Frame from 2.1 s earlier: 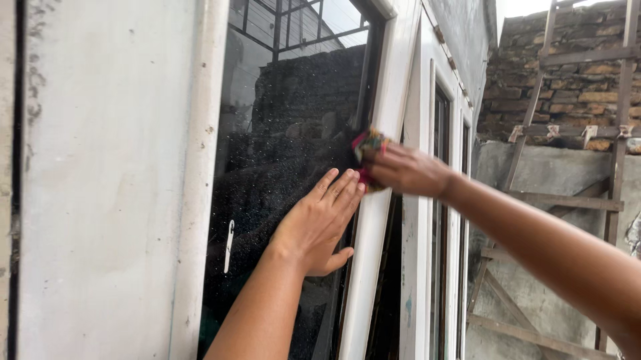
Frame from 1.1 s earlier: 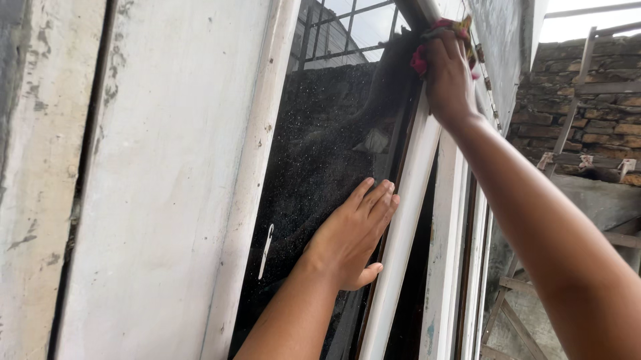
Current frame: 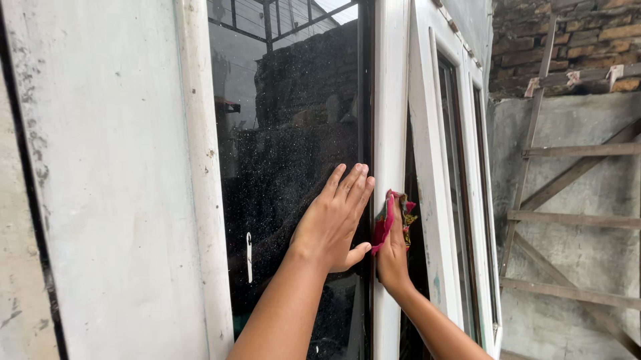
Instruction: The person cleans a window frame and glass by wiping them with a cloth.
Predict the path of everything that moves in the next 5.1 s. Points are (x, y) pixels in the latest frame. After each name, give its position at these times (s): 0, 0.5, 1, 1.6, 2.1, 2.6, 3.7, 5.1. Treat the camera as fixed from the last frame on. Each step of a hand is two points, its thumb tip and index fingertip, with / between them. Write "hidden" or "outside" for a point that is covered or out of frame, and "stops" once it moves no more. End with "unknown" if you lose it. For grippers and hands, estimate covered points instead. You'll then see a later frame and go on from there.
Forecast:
pink patterned cloth: (395, 220) (397, 154) (391, 89) (395, 51) outside outside outside outside
left hand: (371, 247)/(369, 178) (367, 202)/(375, 139) (352, 106)/(372, 40) (341, 5)/outside outside outside outside outside
right hand: (386, 219)/(391, 190) (386, 156)/(393, 135) (384, 80)/(393, 63) (393, 34)/(397, 27) outside outside outside outside

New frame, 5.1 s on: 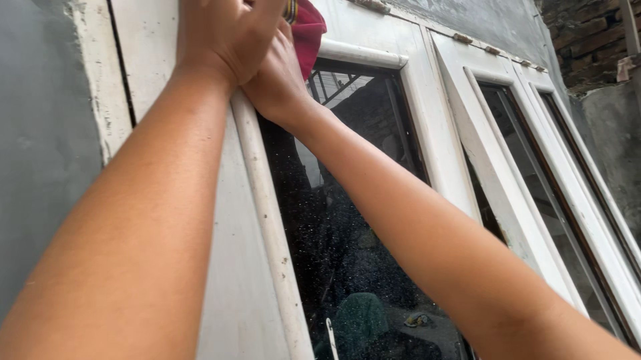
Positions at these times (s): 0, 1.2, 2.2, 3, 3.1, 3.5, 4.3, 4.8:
pink patterned cloth: (302, 32) (346, 49) (265, 80) (357, 101) (399, 95) (305, 133) (369, 153) (300, 183)
left hand: outside/(262, 3) outside (282, 78)/(246, 31) (352, 189)/(290, 92) (352, 187)/(290, 92) (352, 198)/(287, 96) (345, 202)/(281, 99) (355, 255)/(284, 159)
right hand: (236, 50)/(232, 28) (336, 35)/(336, 39) (255, 107)/(248, 102) (345, 116)/(345, 95) (374, 104)/(378, 88) (289, 170)/(285, 156) (364, 185)/(358, 159) (291, 225)/(285, 213)

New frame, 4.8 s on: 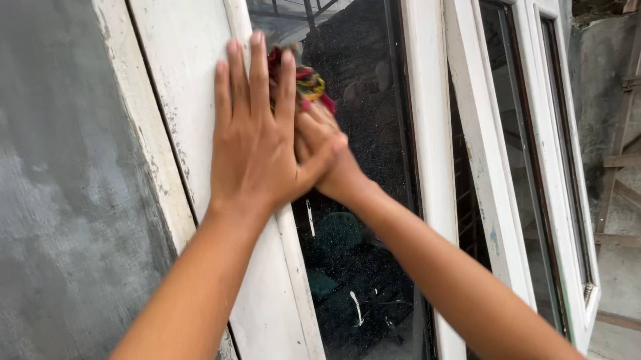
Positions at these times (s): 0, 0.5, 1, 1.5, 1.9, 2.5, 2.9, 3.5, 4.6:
pink patterned cloth: (301, 82) (337, 78) (394, 88) (357, 108) (318, 118) (361, 117) (365, 131) (323, 155) (370, 160)
left hand: (349, 137)/(289, 50) (349, 155)/(283, 62) (346, 159)/(282, 67) (346, 160)/(280, 68) (349, 161)/(275, 65) (347, 163)/(275, 68) (342, 168)/(273, 87) (355, 205)/(286, 116) (362, 240)/(297, 165)
right hand: (291, 122)/(287, 110) (322, 118)/(325, 87) (380, 108)/(383, 81) (355, 137)/(353, 107) (322, 165)/(314, 132) (343, 154)/(347, 121) (366, 162)/(358, 139) (324, 187)/(316, 161) (355, 196)/(357, 161)

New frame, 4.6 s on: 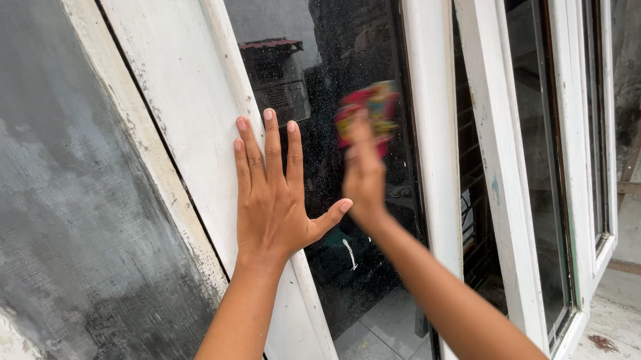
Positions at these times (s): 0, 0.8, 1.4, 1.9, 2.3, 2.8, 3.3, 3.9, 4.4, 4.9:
pink patterned cloth: (367, 118) (309, 168) (393, 140) (412, 155) (318, 206) (403, 154) (410, 167) (366, 214) (326, 253) (407, 197)
left hand: (350, 196)/(288, 123) (356, 204)/(291, 123) (358, 219)/(301, 149) (363, 226)/(307, 154) (363, 244)/(306, 175) (361, 259)/(307, 192) (368, 265)/(312, 194) (362, 281)/(315, 227) (369, 297)/(316, 232) (367, 291)/(323, 226)
right hand: (351, 154)/(353, 119) (295, 214)/(292, 176) (375, 170)/(376, 140) (401, 184)/(391, 157) (311, 240)/(303, 206) (385, 182)/(386, 153) (402, 199)/(391, 172) (379, 239)/(361, 216) (318, 287)/(311, 255) (389, 228)/(390, 198)

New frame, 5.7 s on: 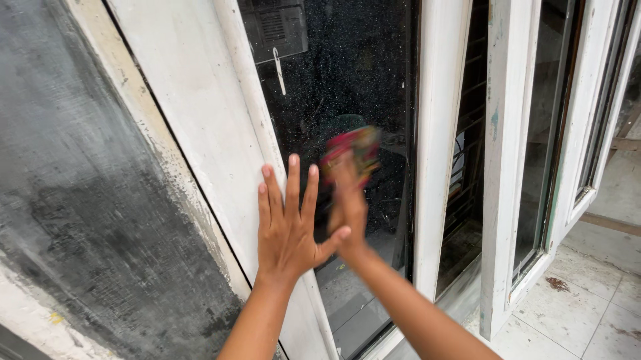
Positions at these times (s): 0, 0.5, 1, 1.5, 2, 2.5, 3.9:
pink patterned cloth: (351, 156) (412, 148) (364, 175) (317, 206) (390, 162) (394, 150) (409, 153)
left hand: (349, 224)/(310, 166) (350, 239)/(314, 183) (354, 246)/(317, 186) (349, 248)/(310, 185) (349, 255)/(311, 189) (347, 261)/(311, 191) (354, 272)/(317, 205)
right hand: (336, 200)/(341, 164) (398, 172)/(402, 147) (371, 199)/(358, 180) (311, 235)/(309, 206) (370, 189)/(378, 163) (382, 175)/(382, 155) (395, 178)/(396, 157)

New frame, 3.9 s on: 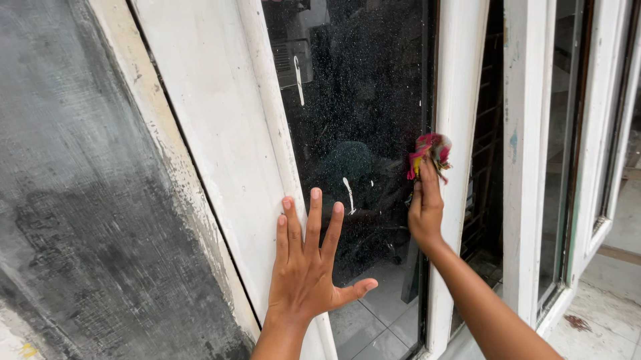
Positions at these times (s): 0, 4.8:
pink patterned cloth: (429, 157) (407, 156)
left hand: (376, 282)/(336, 204) (367, 220)/(318, 166)
right hand: (414, 184)/(415, 161) (395, 163)/(400, 143)

